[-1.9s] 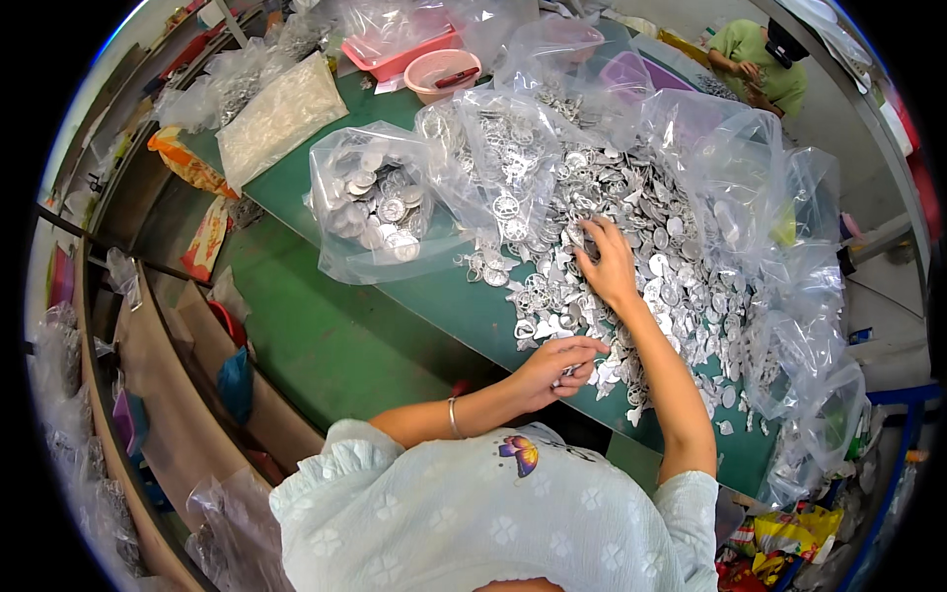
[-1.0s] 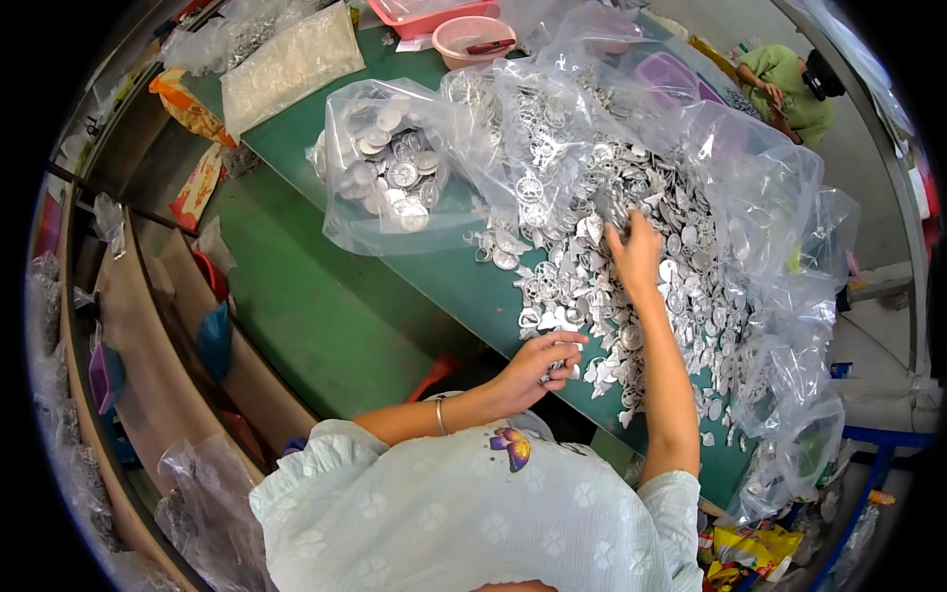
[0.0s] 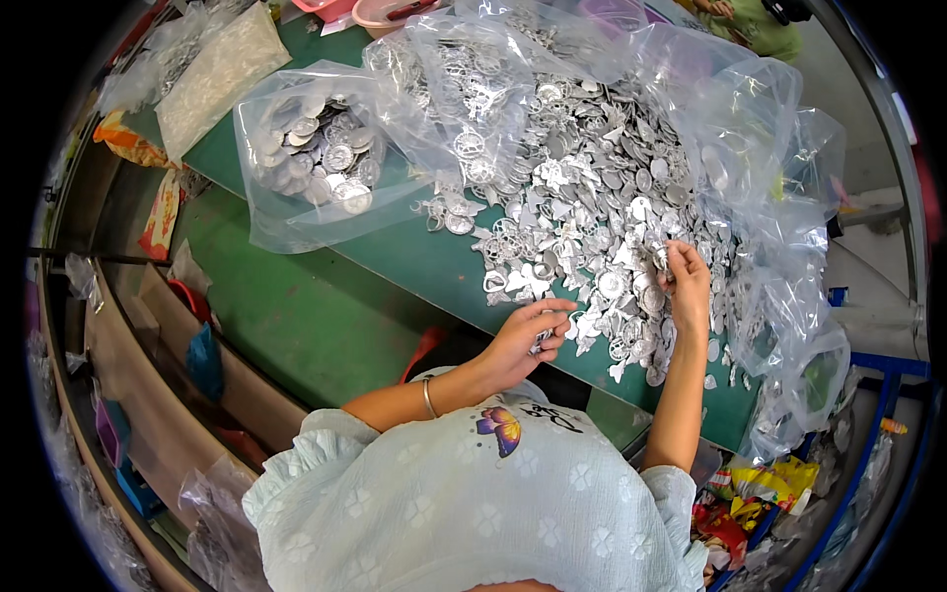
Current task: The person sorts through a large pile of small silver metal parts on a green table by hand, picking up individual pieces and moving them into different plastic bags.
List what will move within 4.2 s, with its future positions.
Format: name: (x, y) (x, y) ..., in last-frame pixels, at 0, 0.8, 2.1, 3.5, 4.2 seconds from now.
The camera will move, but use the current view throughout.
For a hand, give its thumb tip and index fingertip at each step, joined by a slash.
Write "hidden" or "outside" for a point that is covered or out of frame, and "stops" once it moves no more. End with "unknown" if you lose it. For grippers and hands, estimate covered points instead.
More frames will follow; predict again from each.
handful of small silver charms: (540, 340) (542, 343) (558, 341) (556, 354) (537, 347)
left hand: (565, 318)/(574, 311) (566, 321)/(575, 314) (568, 314)/(595, 309) (577, 324)/(586, 335) (564, 325)/(575, 328)
right hand: (671, 246)/(664, 244) (702, 279)/(701, 273) (717, 290)/(712, 296) (552, 185)/(563, 165) (728, 308)/(722, 300)

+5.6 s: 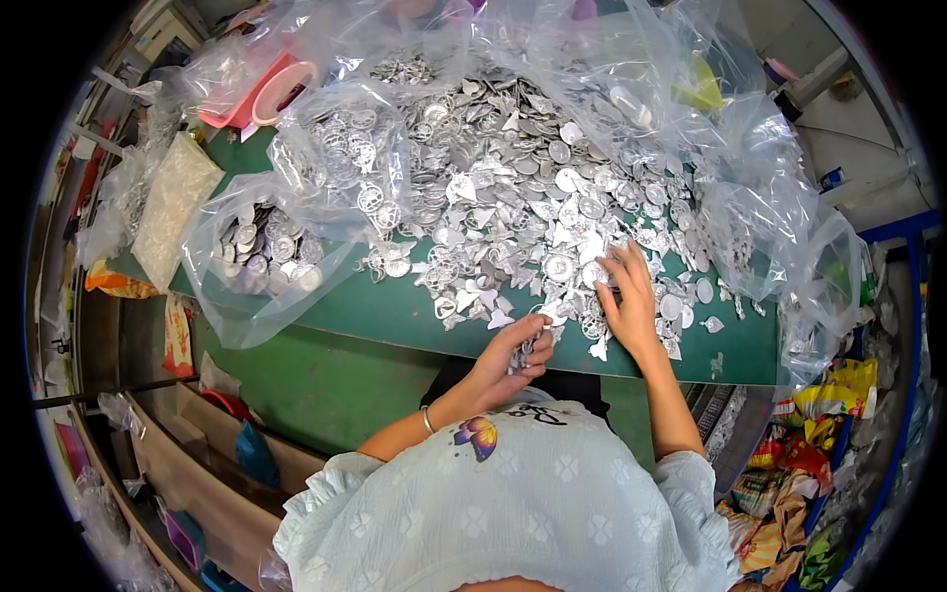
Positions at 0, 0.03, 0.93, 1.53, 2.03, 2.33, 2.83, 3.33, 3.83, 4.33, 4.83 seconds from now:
left hand: (538, 322)/(546, 327) (539, 322)/(547, 328) (541, 324)/(554, 315) (540, 326)/(553, 318) (534, 326)/(547, 321) (534, 328)/(546, 321) (526, 319)/(536, 313) (527, 320)/(538, 315) (535, 324)/(546, 319) (523, 306)/(546, 296) (519, 319)/(543, 315)
right hand: (602, 283)/(605, 262) (602, 289)/(602, 269) (664, 273)/(659, 258) (615, 254)/(635, 237) (596, 289)/(601, 274) (615, 248)/(623, 244) (649, 218)/(659, 212) (682, 244)/(673, 235) (580, 215)/(595, 200) (613, 242)/(603, 257) (616, 256)/(612, 235)

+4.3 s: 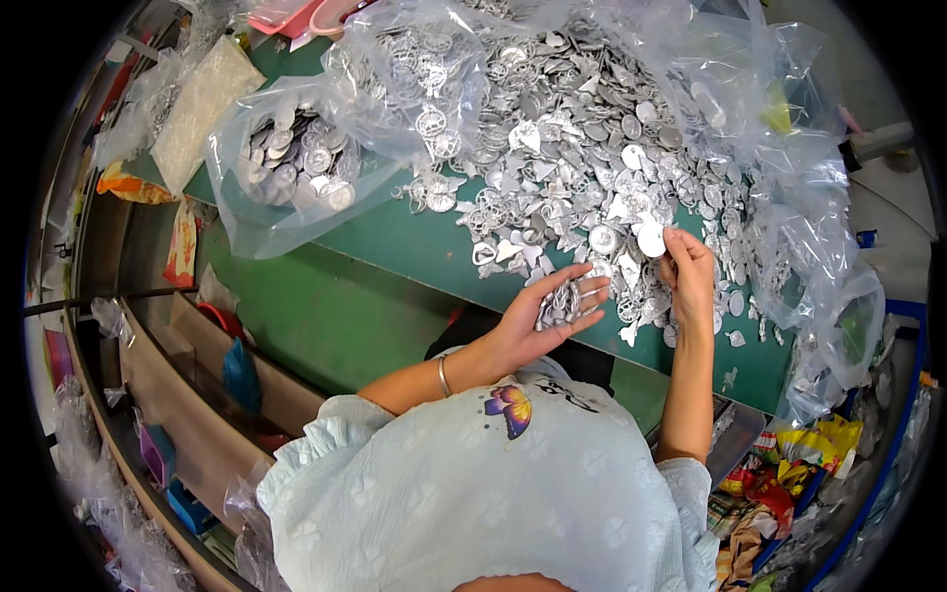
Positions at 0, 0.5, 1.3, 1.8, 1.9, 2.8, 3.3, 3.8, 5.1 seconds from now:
handful of small silver charms: (558, 305) (551, 317) (539, 301) (539, 240) (536, 130) hidden hidden hidden hidden
large plain silver disc: (651, 240) (595, 232) stops
left hand: (565, 272)/(589, 267) (560, 284)/(585, 286) (542, 270)/(566, 270) (538, 209)/(554, 213) (527, 97)/(540, 100) (591, 124)/(592, 88) (623, 162)/(628, 128) (596, 253)/(610, 233) (599, 298)/(608, 282)
right hand: (668, 231)/(654, 243) (667, 245)/(667, 224) (527, 194)/(527, 156) (572, 248)/(572, 214) (570, 246)/(572, 213) (669, 186)/(690, 162) (676, 152)/(698, 141) (625, 287)/(642, 246) (686, 321)/(687, 307)

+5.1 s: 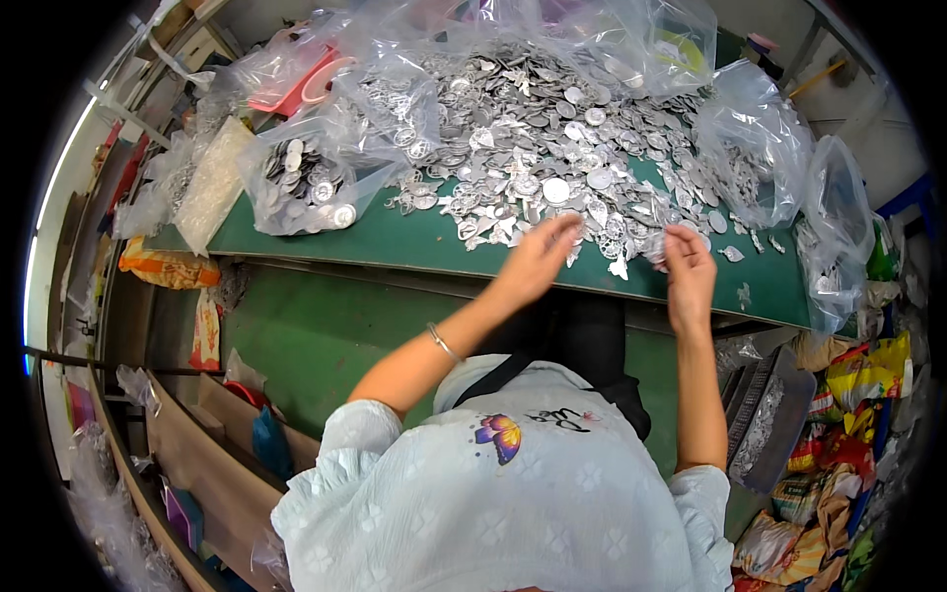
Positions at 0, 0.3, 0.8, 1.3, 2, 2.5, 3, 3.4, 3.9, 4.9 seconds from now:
bunch of openwork silver ring pendants: hidden (588, 300) (584, 303) (577, 294) (584, 326) (580, 303) (588, 317) (589, 289) (610, 310) (597, 316)
left hand: (574, 238)/(580, 228) (595, 274)/(616, 286) (594, 274)/(615, 272) (573, 272)/(598, 276) (595, 300)/(612, 303) (580, 272)/(603, 273) (599, 301)/(614, 295) (591, 260)/(606, 254) (621, 301)/(636, 285) (611, 308)/(626, 297)
right hand: (666, 240)/(664, 229) (658, 228)/(662, 216) (635, 237)/(643, 222) (623, 240)/(634, 222) (609, 264)/(617, 241) (601, 283)/(609, 273) (632, 244)/(633, 233) (613, 277)/(612, 263) (680, 261)/(682, 243) (693, 222)/(698, 212)

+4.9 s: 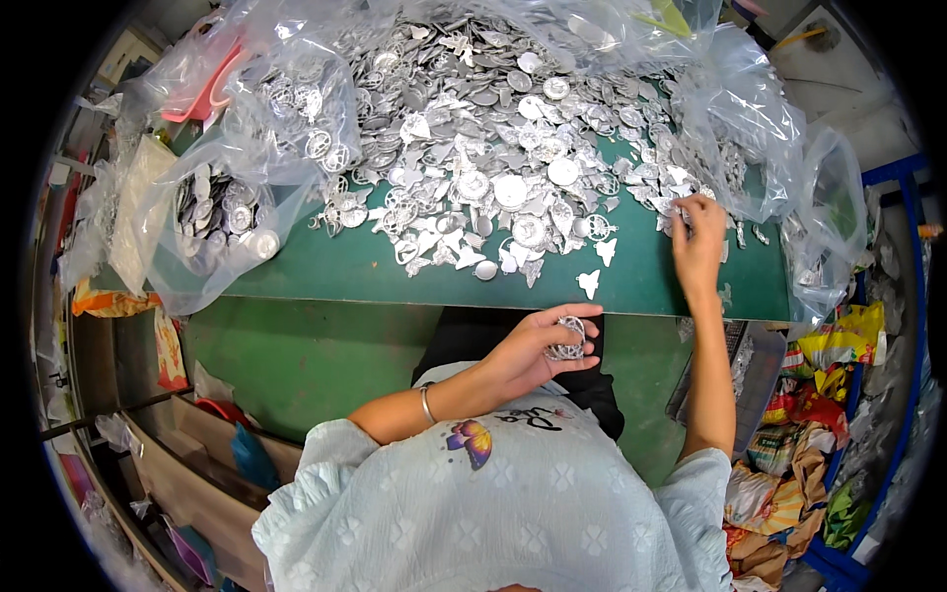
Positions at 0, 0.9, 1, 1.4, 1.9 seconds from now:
bunch of openwork silver ring pendants: (565, 339) (567, 279) (572, 283) (564, 283) (558, 268)
left hand: (582, 333)/(598, 312) (559, 249)/(578, 245) (568, 253)/(590, 250) (556, 254)/(588, 246) (556, 243)/(570, 229)
right hand: (672, 215)/(679, 205) (606, 203)/(609, 194) (613, 193)/(614, 177) (618, 177)/(624, 171) (603, 198)/(607, 192)

